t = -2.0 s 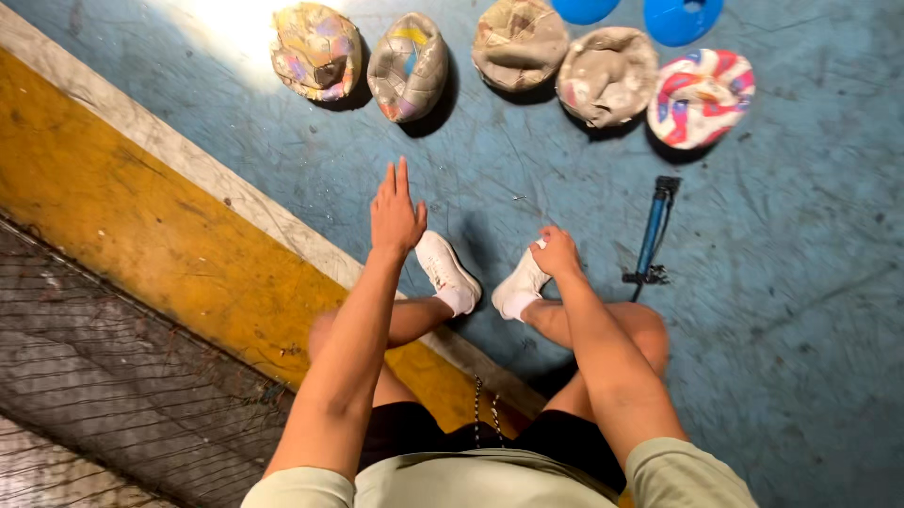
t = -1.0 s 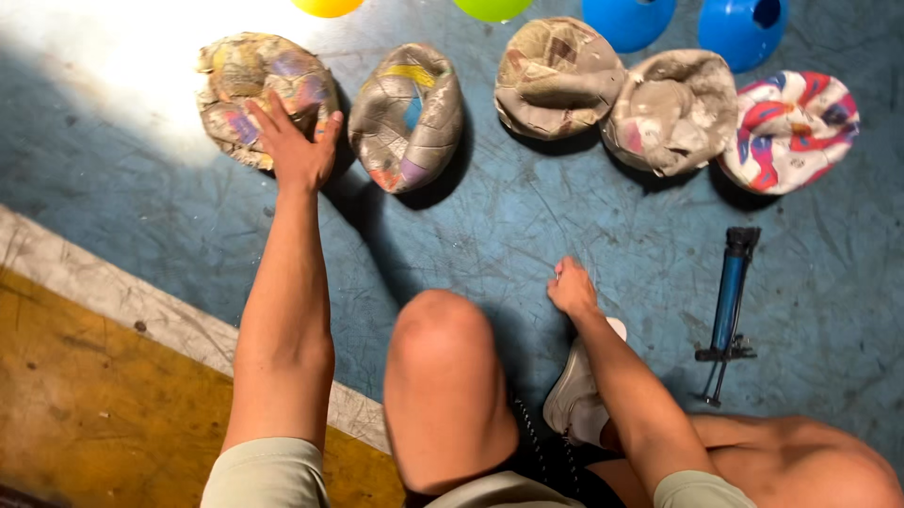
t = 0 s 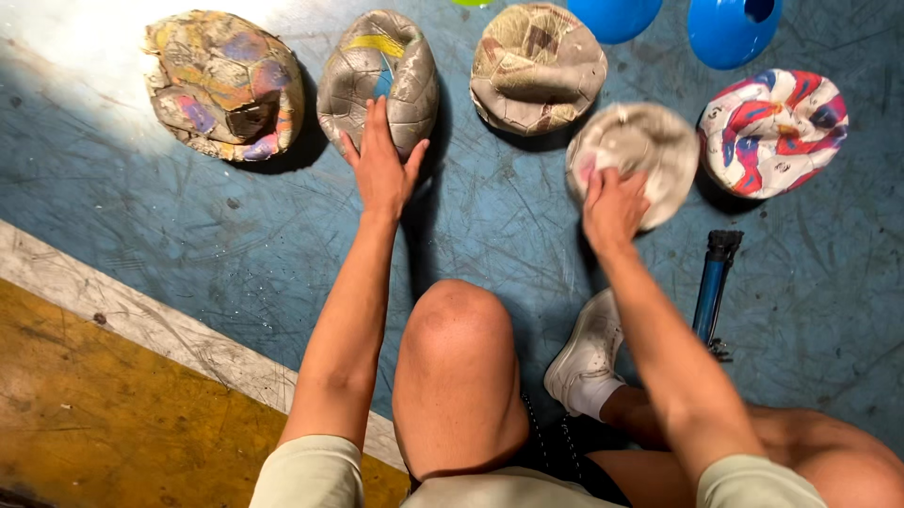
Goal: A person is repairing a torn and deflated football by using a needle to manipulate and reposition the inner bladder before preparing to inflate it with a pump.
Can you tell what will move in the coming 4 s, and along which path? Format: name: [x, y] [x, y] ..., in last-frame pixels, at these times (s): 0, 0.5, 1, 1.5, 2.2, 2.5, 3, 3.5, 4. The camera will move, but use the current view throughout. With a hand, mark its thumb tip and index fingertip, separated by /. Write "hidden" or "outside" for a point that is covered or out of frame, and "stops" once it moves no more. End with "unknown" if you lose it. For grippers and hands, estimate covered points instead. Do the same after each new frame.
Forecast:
worn off-white deflated football: [633, 164] [431, 240] [435, 242] [435, 242] [435, 242] [421, 245] [391, 208] [366, 279] [448, 453]
peeling multicoloured deflated football: [226, 86] [225, 88] [270, 82] [368, 80] [440, 89] stops
grey deflated football with yellow and blue patches: [377, 87] [560, 126] stops
tan deflated football with brown stripe: [537, 69] [537, 69] [562, 67] [649, 117] [651, 138] stops
left hand: [427, 141]/[378, 96] [295, 125]/[224, 95] [343, 124]/[295, 78] [436, 125]/[394, 75] [461, 183]/[458, 126] [365, 242]/[345, 228] [311, 426]/[248, 446] [287, 439]/[251, 453] [257, 409]/[224, 411]
right hand: [590, 175]/[601, 181] [449, 201]/[446, 215] [562, 111]/[571, 116] [658, 119]/[665, 124] [601, 132]/[606, 141] [448, 247]/[474, 231] [427, 208]/[446, 198] [421, 289]/[441, 298] [506, 444]/[542, 501]

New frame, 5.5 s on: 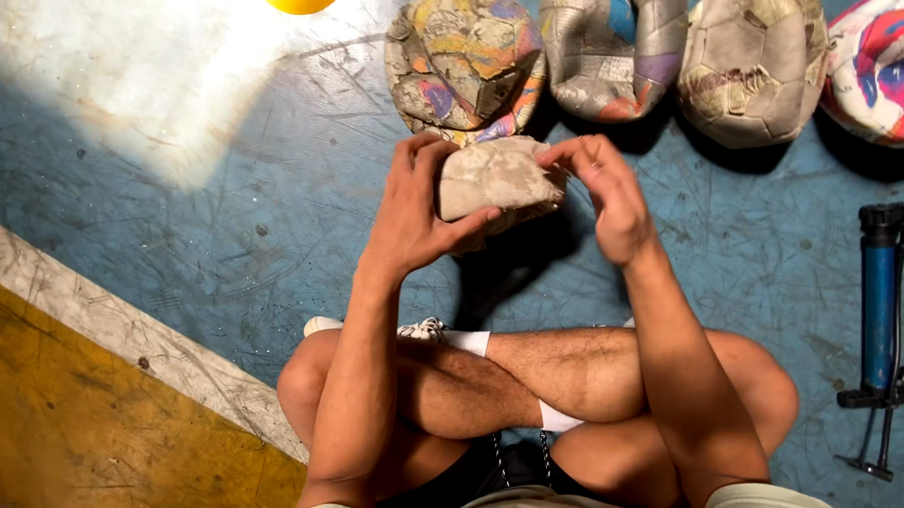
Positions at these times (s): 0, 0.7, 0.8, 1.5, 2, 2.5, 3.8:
worn off-white deflated football: [492, 189] [451, 187] [449, 190] [501, 199] [500, 205] [480, 198] [507, 191]
small metal inflation needle: hidden [542, 162] [545, 161] [566, 154] [563, 157] [560, 160] [610, 144]
left hand: [495, 219]/[457, 150] [430, 214]/[440, 134] [437, 220]/[439, 130] [519, 264]/[495, 163] [492, 191]/[493, 171] [422, 163]/[426, 161] [547, 281]/[560, 213]
right hand: [570, 176]/[570, 180] [507, 212]/[537, 181] [506, 212]/[534, 182] [510, 187]/[553, 175] [572, 159]/[564, 182] [533, 195]/[554, 171] [577, 139]/[601, 154]

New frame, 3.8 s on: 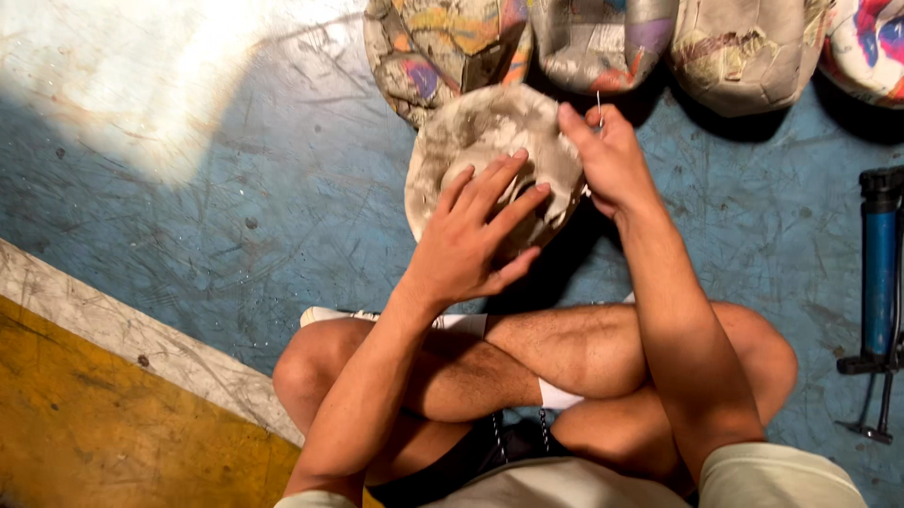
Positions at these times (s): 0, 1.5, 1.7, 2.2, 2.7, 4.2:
worn off-white deflated football: [494, 167] [482, 171] [479, 178] [480, 181] [486, 175] [481, 167]
small metal inflation needle: [599, 111] [563, 162] [598, 131] [574, 138] [521, 189] [519, 186]
left hand: [539, 256]/[548, 186] [502, 242]/[483, 174] [500, 239]/[496, 200] [493, 237]/[499, 219] [501, 236]/[505, 221] [506, 225]/[508, 213]
right hand: [565, 108]/[591, 123] [506, 196]/[552, 177] [548, 140]/[582, 146] [517, 179]/[547, 127] [534, 194]/[521, 187] [531, 184]/[528, 171]

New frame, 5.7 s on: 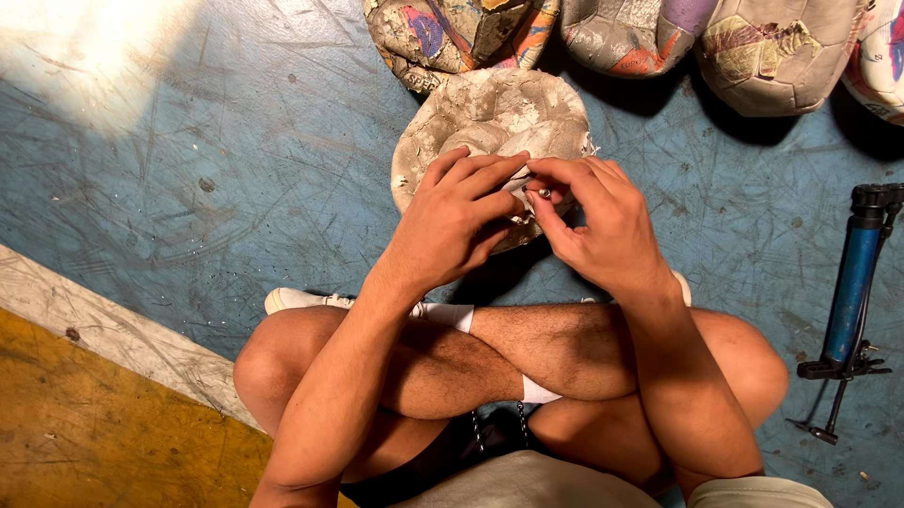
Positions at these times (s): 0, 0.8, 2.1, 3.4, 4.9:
worn off-white deflated football: [492, 158] [500, 156] [491, 177] stops
small metal inflation needle: [542, 192] [557, 166] [551, 182] stops
left hand: [514, 227]/[517, 213] [543, 205]/[494, 116] [526, 225]/[510, 170] stops
right hand: [535, 188]/[531, 167] [552, 171]/[555, 151] [542, 186]/[538, 165] [537, 185]/[531, 161] [535, 190]/[529, 164]

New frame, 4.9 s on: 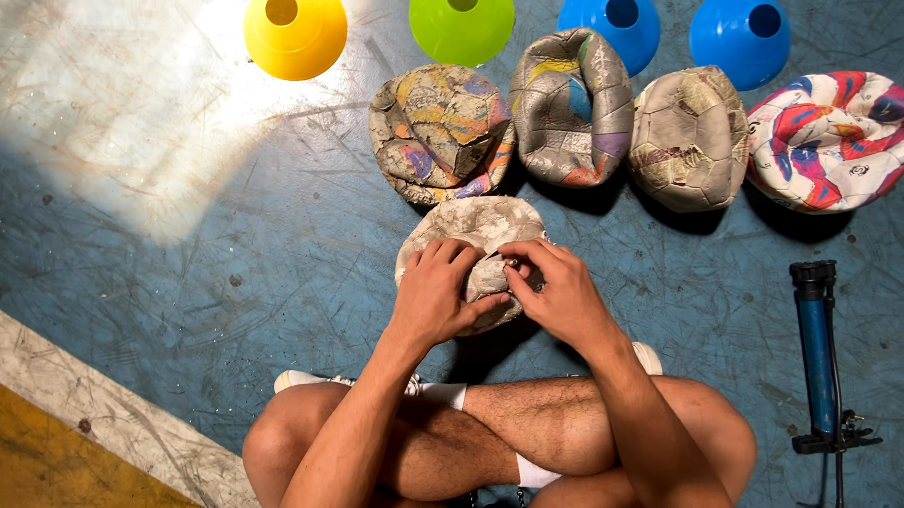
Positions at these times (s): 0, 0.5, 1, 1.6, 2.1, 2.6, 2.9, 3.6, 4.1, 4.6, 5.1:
worn off-white deflated football: [472, 261] [481, 260] [488, 258] [492, 260] [493, 261] [490, 262] [489, 260] [494, 261] [497, 260] [494, 260] [490, 260]
left hand: [501, 303]/[484, 259] [506, 300]/[491, 259] [512, 300]/[491, 260] [512, 298]/[490, 256] [511, 298]/[489, 256] [512, 299]/[490, 256] [509, 298]/[492, 254] [519, 299]/[502, 255] stops
right hand: [506, 270]/[499, 251] [509, 268]/[504, 256] [518, 270]/[509, 250] [517, 268]/[510, 235] [514, 269]/[507, 237] [512, 270]/[505, 239] [512, 270]/[503, 246] [522, 273]/[512, 243] [522, 260]/[521, 237] [522, 263]/[517, 239] [513, 264]/[511, 240]

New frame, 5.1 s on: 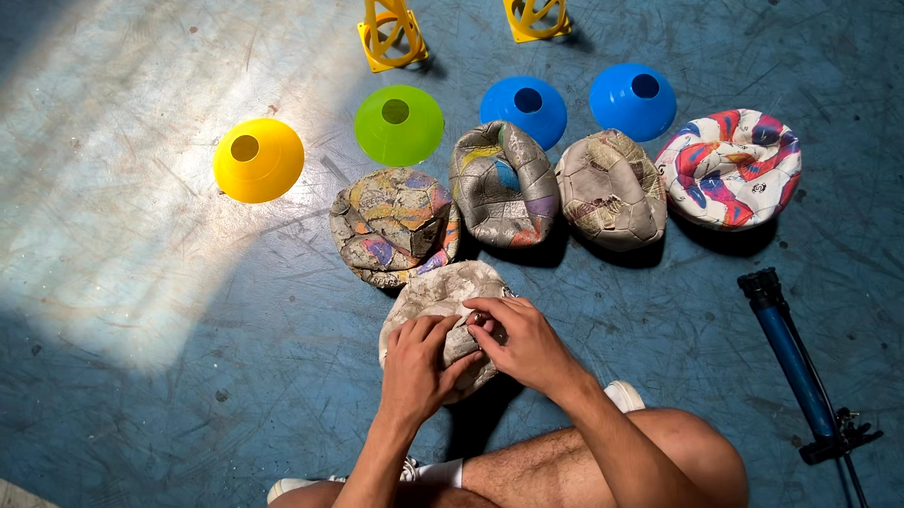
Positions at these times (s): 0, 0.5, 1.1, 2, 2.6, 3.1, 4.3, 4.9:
worn off-white deflated football: [449, 329] [440, 325] [441, 320] [440, 324] [434, 330] [437, 335] [442, 331] [311, 369]
small metal inflation needle: [480, 320] [474, 320] [464, 318] [457, 319] [460, 326] [461, 326] [513, 283] [410, 287]
left hand: [480, 355]/[460, 315] [470, 359]/[453, 319] [465, 353]/[449, 347] [471, 352]/[455, 328] [467, 351]/[454, 324] [469, 352]/[448, 328] [441, 358]/[438, 335] [329, 407]/[308, 364]
right hand: [469, 328]/[463, 307] [469, 331]/[457, 304] [471, 320]/[463, 311] [467, 330]/[455, 323] [467, 328]/[457, 322] [465, 328]/[456, 322] [513, 279]/[506, 270] [404, 295]/[395, 292]

